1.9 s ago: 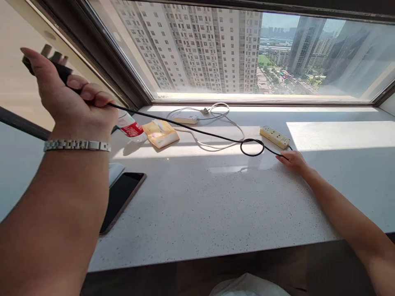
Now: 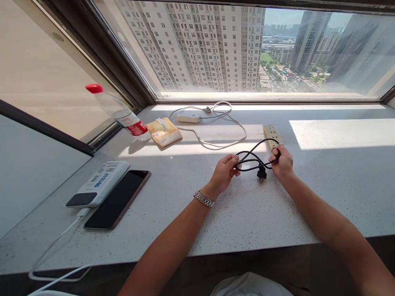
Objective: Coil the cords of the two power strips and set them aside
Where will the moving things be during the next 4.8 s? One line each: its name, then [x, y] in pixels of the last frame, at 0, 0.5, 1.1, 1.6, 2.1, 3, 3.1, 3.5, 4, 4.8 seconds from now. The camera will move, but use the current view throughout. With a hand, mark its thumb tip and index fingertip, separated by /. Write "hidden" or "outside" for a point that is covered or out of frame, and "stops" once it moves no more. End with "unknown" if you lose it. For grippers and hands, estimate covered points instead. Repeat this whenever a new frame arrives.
cream power strip with black cord: [273, 137] [271, 137] [271, 136] [272, 136] [275, 136] [276, 135] [276, 135] [275, 135] [277, 134] [279, 131]
left hand: [242, 157]/[235, 164] [231, 155]/[221, 161] [247, 166]/[241, 168] [225, 153]/[225, 152] [194, 141]/[193, 142] [246, 176]/[240, 182] [246, 177]/[240, 184] [259, 195]/[247, 196] [200, 145]/[200, 166] [233, 160]/[235, 161]
right hand: [277, 141]/[279, 151] [275, 141]/[275, 149] [280, 142]/[275, 150] [280, 156]/[272, 156] [265, 191]/[272, 197] [250, 183]/[257, 182] [251, 183]/[258, 181] [261, 183]/[273, 176] [254, 173]/[262, 176] [290, 126]/[286, 135]

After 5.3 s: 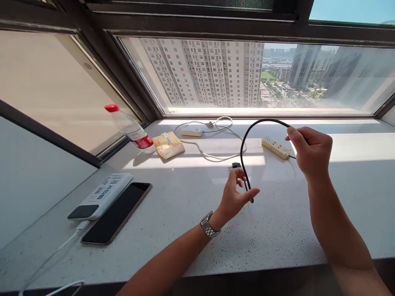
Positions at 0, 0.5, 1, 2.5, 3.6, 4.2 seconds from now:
cream power strip with black cord: [276, 148] [271, 147] [275, 150] [278, 156] [265, 161] [306, 189]
left hand: [261, 189]/[249, 179] [195, 135]/[196, 165] [96, 99]/[152, 96] [285, 201]/[276, 202] [162, 126]/[163, 108] [271, 178]/[265, 189]
right hand: [288, 129]/[286, 144] [274, 141]/[273, 149] [248, 166]/[259, 174] [320, 131]/[320, 139] [246, 177]/[250, 185] [282, 166]/[292, 165]

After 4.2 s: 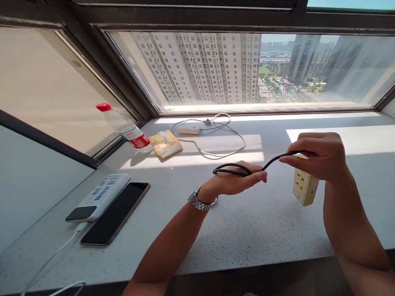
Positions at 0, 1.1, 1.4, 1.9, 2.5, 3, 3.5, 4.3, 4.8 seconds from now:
cream power strip with black cord: [305, 184] [241, 199] [262, 207] [277, 196] [234, 130] [264, 142] [265, 131] [290, 164] [313, 154]
left hand: [269, 175]/[264, 185] [149, 144]/[199, 134] [220, 142]/[214, 99] [251, 210]/[263, 156] [242, 151]/[247, 148] [250, 160]/[260, 153] [248, 144]/[260, 146] [246, 150]/[249, 158] [249, 155]/[251, 161]
right hand: [280, 162]/[290, 161] [238, 210]/[221, 181] [247, 190]/[234, 188] [256, 161]/[238, 182] [253, 145]/[250, 163] [240, 174]/[234, 158] [241, 158]/[242, 149] [303, 165]/[296, 159] [315, 160]/[321, 150]

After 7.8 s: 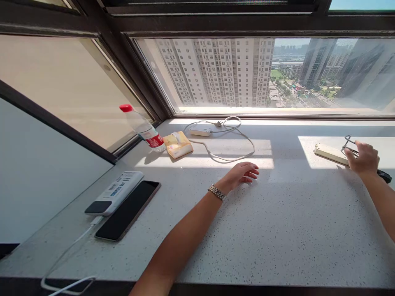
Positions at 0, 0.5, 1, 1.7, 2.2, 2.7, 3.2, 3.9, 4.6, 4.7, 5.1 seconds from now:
white power strip with grey cord: [200, 132] [200, 132] [200, 132] [200, 132] [199, 129] [205, 134] [212, 140] [218, 146] [222, 150] [222, 150] [226, 149]
left hand: [257, 165]/[258, 170] [257, 165]/[258, 170] [258, 165]/[258, 170] [221, 146]/[217, 138] [256, 163]/[257, 165] [228, 168]/[229, 165] [253, 180]/[254, 179] [233, 167]/[231, 173] [219, 174]/[206, 182] [222, 179]/[209, 188] [190, 147]/[204, 134]
right hand: [347, 148]/[353, 142] [327, 155]/[335, 153] [326, 152]/[339, 153] [279, 162]/[282, 156] [270, 170]/[268, 166] [267, 181]/[270, 181] [255, 182]/[257, 182] [249, 188]/[248, 171] [278, 169]/[278, 179] [283, 164]/[283, 173] [269, 159]/[263, 165]

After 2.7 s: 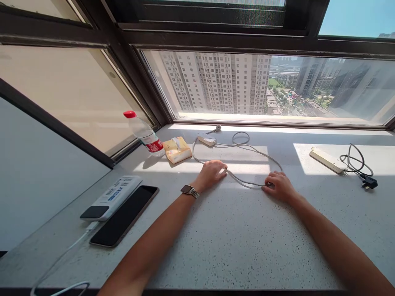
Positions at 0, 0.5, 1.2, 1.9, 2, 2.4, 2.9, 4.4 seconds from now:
white power strip with grey cord: [206, 141] [212, 147] [218, 152] [223, 156] [223, 157] [229, 158] [217, 162] [225, 158]
left hand: [226, 173]/[227, 170] [250, 185]/[252, 185] [232, 173]/[230, 179] [218, 180]/[205, 187] [221, 184]/[208, 193] [198, 155]/[210, 143] [187, 138]/[182, 117] unknown
right hand: [264, 187]/[267, 187] [253, 188]/[254, 187] [247, 193]/[246, 177] [274, 175]/[275, 185] [279, 170]/[279, 179] [267, 165]/[260, 171] [262, 185]/[283, 187] [250, 186]/[256, 192]

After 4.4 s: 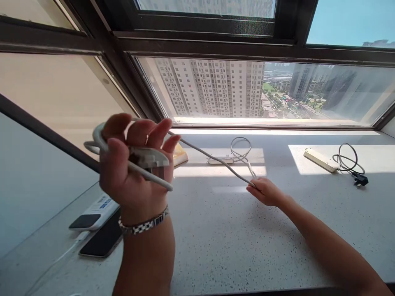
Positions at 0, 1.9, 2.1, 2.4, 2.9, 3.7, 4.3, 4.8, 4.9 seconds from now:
white power strip with grey cord: [221, 160] [236, 165] [237, 167] [241, 174] [245, 177] [248, 178] [255, 191] [254, 179] [253, 179]
right hand: [246, 187]/[253, 194] [251, 183]/[259, 188] [250, 191]/[266, 195] [257, 179]/[274, 193] [254, 207]/[279, 209] [252, 204]/[276, 208] [270, 234]/[301, 234] [279, 173]/[277, 170] [278, 171]/[269, 164]

